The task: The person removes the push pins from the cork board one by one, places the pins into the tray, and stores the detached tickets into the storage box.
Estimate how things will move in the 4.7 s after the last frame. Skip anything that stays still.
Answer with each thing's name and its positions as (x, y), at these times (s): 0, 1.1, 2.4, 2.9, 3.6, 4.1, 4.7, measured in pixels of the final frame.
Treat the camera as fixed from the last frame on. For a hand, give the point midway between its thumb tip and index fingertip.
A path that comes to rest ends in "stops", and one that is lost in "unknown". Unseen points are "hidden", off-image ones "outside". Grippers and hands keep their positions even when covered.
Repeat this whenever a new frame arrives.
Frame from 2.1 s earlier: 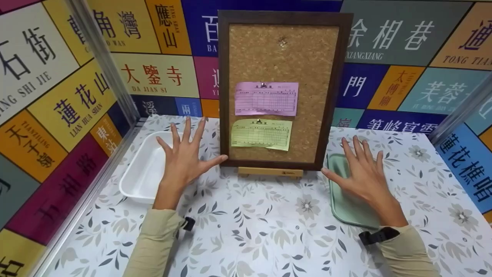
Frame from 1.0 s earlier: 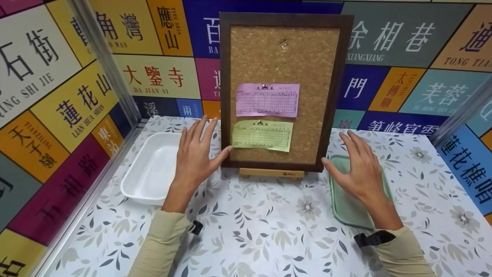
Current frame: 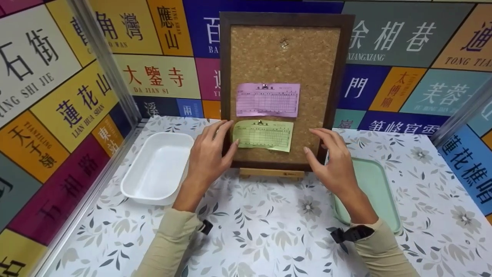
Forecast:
right hand: (312, 137) (274, 129) (266, 122) stops

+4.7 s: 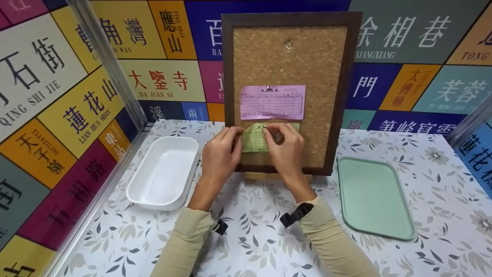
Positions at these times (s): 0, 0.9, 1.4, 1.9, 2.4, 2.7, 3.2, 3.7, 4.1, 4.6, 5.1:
yellow-green paper ticket: (261, 138) (261, 138) (260, 138) (260, 138) (262, 140) (262, 147) (262, 152) (256, 153) (248, 157) (240, 157) (230, 156)
small metal push pin: (264, 127) (265, 127) (265, 128) (266, 130) (271, 130) (276, 134) (295, 148) (321, 159) (343, 163) (350, 168) (352, 169)
left hand: (247, 131) (247, 132) (246, 131) (246, 131) (243, 130) (242, 129) (242, 130) (239, 128) (236, 128) (230, 128) (222, 126)
right hand: (271, 125) (271, 126) (270, 127) (272, 129) (277, 128) (282, 132) (301, 144) (328, 155) (350, 160) (356, 164) (359, 166)

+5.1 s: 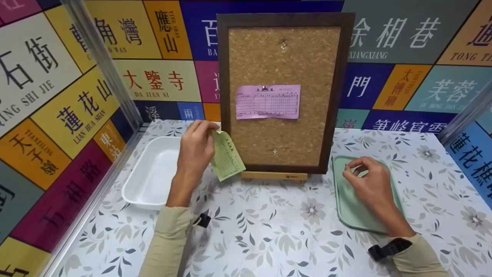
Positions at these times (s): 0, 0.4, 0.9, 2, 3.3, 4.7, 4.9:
yellow-green paper ticket: (226, 155) (214, 150) (181, 158) (174, 171) (175, 175) (167, 179) (167, 179)
small metal push pin: (347, 167) (349, 167) (348, 169) (345, 177) (347, 184) hidden hidden
left hand: (218, 125) (202, 121) (172, 127) (181, 144) (189, 148) (227, 139) (233, 134)
right hand: (353, 164) (354, 164) (354, 166) (351, 175) (354, 182) (343, 156) (340, 146)

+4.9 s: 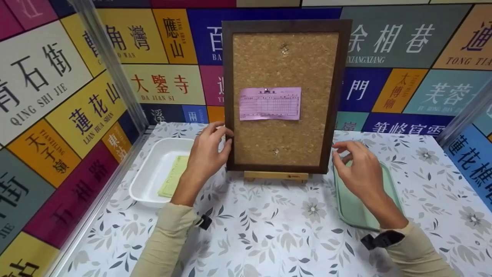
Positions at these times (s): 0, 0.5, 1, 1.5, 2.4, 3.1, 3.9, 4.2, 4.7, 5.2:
left hand: (236, 135) (240, 120) (241, 116) stops
right hand: (339, 146) (331, 125) (316, 113) (301, 107) (280, 98) (274, 93) (272, 89) (272, 89) (271, 90) (271, 93)

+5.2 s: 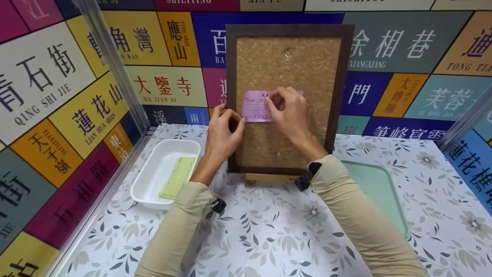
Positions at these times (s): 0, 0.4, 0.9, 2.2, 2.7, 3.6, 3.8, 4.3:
pink paper ticket: (265, 107) (268, 106) (270, 106) (268, 112) (261, 122) (237, 145) (233, 144) (225, 133)
small metal push pin: (268, 98) (271, 100) (277, 103) (294, 119) (310, 128) (344, 156) (352, 162) (358, 169)
left hand: (247, 118) (246, 118) (245, 117) (242, 119) (235, 122) (214, 131) (208, 131) (200, 128)
right hand: (273, 96) (277, 97) (282, 101) (301, 117) (316, 126) (349, 152) (357, 158) (363, 166)

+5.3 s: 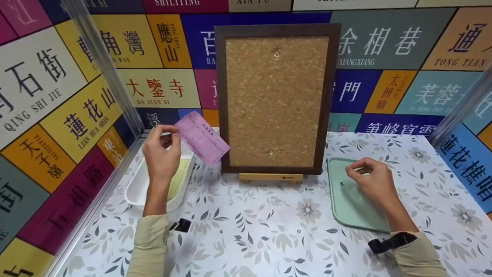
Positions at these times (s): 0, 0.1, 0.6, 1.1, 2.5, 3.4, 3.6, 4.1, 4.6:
pink paper ticket: (202, 138) (199, 142) (186, 151) (174, 157) (169, 167) (165, 175) (167, 169) (174, 180) (174, 180)
small metal push pin: (347, 168) (347, 169) (347, 171) (348, 173) (348, 177) (349, 181) stops
left hand: (181, 129) (180, 128) (173, 129) (165, 134) (164, 145) (162, 155) (163, 151) (169, 160) (177, 154)
right hand: (351, 165) (351, 166) (351, 168) (352, 170) (353, 175) (354, 179) (354, 179) (354, 180) (352, 183)

